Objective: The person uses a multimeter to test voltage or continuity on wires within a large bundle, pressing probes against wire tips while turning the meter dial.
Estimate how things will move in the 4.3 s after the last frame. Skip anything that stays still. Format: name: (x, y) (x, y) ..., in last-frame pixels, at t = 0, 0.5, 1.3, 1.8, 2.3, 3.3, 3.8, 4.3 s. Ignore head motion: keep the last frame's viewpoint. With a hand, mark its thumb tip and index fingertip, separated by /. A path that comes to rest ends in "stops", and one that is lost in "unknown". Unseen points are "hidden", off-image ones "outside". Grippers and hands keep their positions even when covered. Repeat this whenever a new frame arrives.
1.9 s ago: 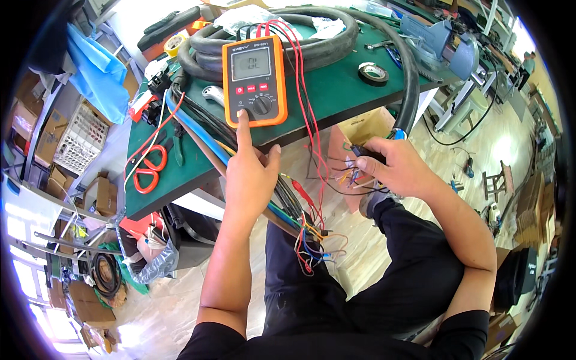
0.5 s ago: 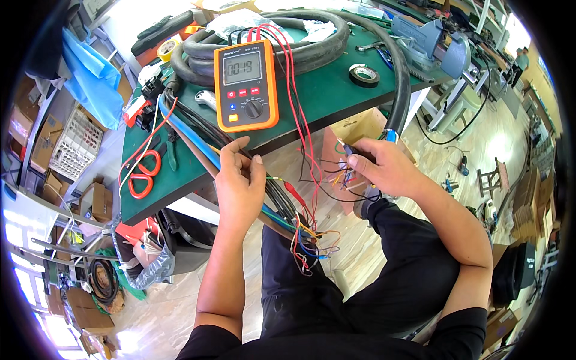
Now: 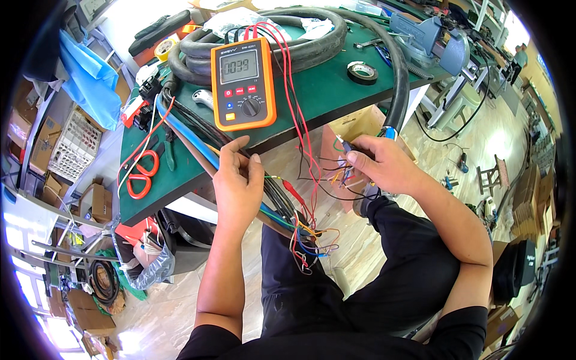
right hand: (349, 155)/(348, 154) (349, 155)/(347, 154) (355, 155)/(352, 158) (355, 156)/(356, 162) stops

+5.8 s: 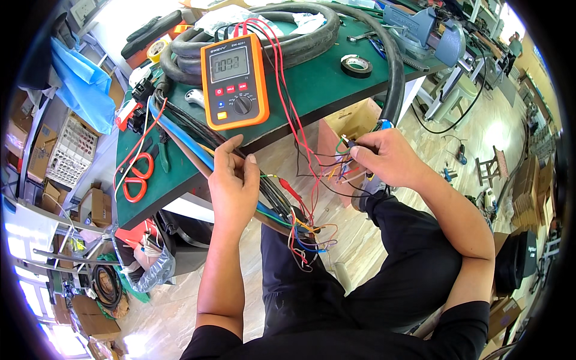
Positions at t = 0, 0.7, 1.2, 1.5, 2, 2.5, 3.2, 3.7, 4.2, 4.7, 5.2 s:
black test clip probe: (359, 147) (359, 146) (359, 147) (359, 147) (361, 148) (360, 148) (355, 142) (355, 151) (348, 166) (335, 196) (369, 208)
red test clip probe: (288, 187) (288, 187) (288, 187) (288, 187) (288, 187) (288, 187) (288, 187) (288, 187) (325, 176) (304, 197) (351, 214)
thin green wire: (265, 175) (265, 175) (265, 175) (265, 175) (265, 175) (265, 175) (265, 175) (315, 214) (299, 162) (246, 183) (284, 269)
right hand: (353, 151)/(357, 159) (353, 151)/(356, 159) (352, 152)/(355, 159) (353, 152)/(358, 158) (354, 154)/(360, 161) (353, 152)/(357, 160) (350, 144)/(356, 155) (353, 159)/(364, 163) (339, 182)/(338, 171) (326, 218)/(328, 207) (369, 225)/(371, 210)

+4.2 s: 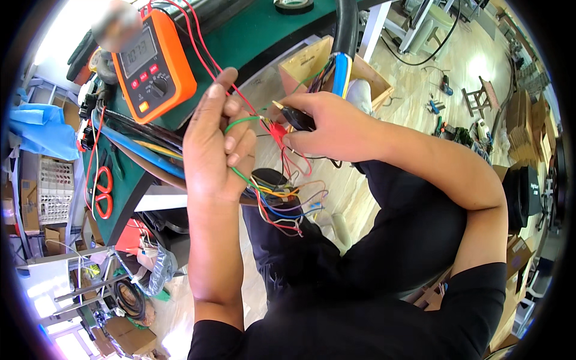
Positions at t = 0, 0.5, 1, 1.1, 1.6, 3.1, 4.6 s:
black test clip probe: (298, 118) (287, 158) (338, 162) (342, 165) (373, 143) (350, 198) (391, 220)
red test clip probe: (278, 134) (260, 165) (320, 172) (326, 175) (351, 152) (338, 193) (377, 208)
thick blue cable with ring lug: (167, 166) (167, 166) (167, 166) (167, 166) (167, 166) (167, 166) (275, 221)
thin green wire: (229, 130) (162, 181) (241, 260) (277, 247) (277, 247) (274, 282) hidden
black-sleeved bundle of thin colored wires: (260, 192) (260, 192) (260, 192) (260, 192) (260, 192) (217, 249) (240, 233)
left hand: (212, 88)/(232, 73) (122, 144)/(153, 110) (222, 273)/(202, 207) (264, 280)/(249, 227) (251, 224)/(199, 205) (213, 262)/(231, 242) (344, 211)/(336, 198)
right hand: (288, 141)/(288, 125) (278, 189)/(285, 171) (340, 183)/(341, 163) (348, 183)/(348, 163) (369, 172)/(362, 147) (338, 212)/(343, 202) (374, 228)/(379, 217)

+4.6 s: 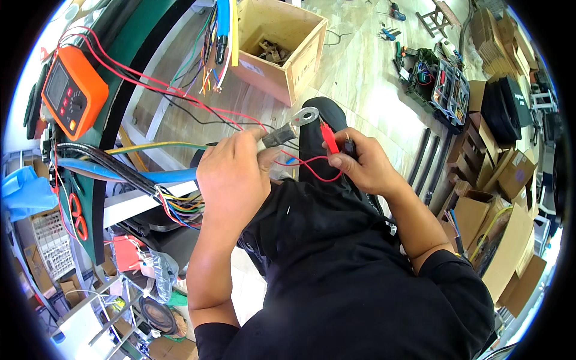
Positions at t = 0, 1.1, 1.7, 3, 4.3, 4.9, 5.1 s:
black test clip probe: (348, 147) (335, 154) (354, 120) (239, 92) (233, 90) (241, 90) (243, 89)
red test clip probe: (328, 139) (312, 146) (261, 173) stops
thick blue cable with ring lug: (176, 175) (170, 181) (188, 184) (204, 184) (193, 177) (134, 170) (134, 170)
left hand: (274, 148)/(260, 135) (270, 156)/(253, 145) (267, 176)/(257, 167) (257, 183)/(248, 176) (255, 182)/(241, 164) (94, 134)/(74, 125) (94, 133)/(78, 123)
right hand: (329, 160)/(333, 147) (314, 167)/(316, 144) (341, 123)/(337, 129) (228, 93)/(226, 104) (222, 92)/(219, 97) (234, 89)/(226, 94) (235, 90)/(227, 93)

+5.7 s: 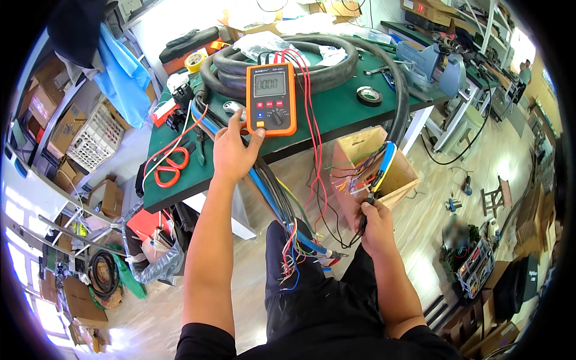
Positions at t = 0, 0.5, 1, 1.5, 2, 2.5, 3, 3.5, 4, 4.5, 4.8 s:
left hand: (263, 131)/(239, 110) (262, 133)/(243, 111) (266, 132)/(245, 109) (260, 128)/(239, 110) (262, 127)/(238, 108) (259, 128)/(241, 111) (255, 122)/(245, 117) (256, 121)/(246, 118) stops

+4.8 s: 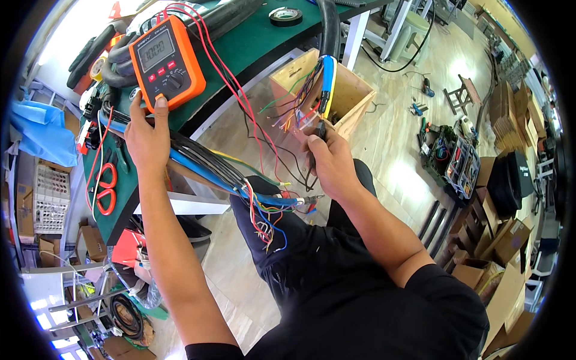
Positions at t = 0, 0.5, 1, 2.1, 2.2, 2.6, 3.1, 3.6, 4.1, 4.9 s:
black test clip probe: (318, 139) (317, 137) (322, 137) (322, 138) (319, 138) (321, 139) (323, 138) (324, 140) (324, 136) (356, 192)
red test clip probe: (311, 207) (311, 207) (311, 207) (311, 207) (311, 207) (311, 207) (311, 207) (311, 207) (311, 207) (335, 193)
thick blue cable with ring lug: (200, 171) (200, 171) (200, 171) (200, 171) (200, 171) (200, 171) (200, 171) (200, 171) (200, 171) (240, 189)
left hand: (162, 98)/(141, 96) (161, 96)/(140, 94) (166, 97)/(143, 95) (157, 94)/(142, 94) (155, 96)/(140, 97) (151, 91)/(138, 93) (153, 93)/(139, 95) (151, 96)/(138, 96) (188, 113)/(155, 97) (326, 194)/(318, 188)
right hand: (311, 137)/(303, 137) (311, 136)/(302, 138) (316, 134)/(309, 137) (316, 135)/(308, 135) (313, 134)/(306, 136) (315, 134)/(307, 143) (316, 137)/(309, 145) (319, 138)/(310, 142) (317, 137)/(306, 135) (347, 196)/(339, 181)

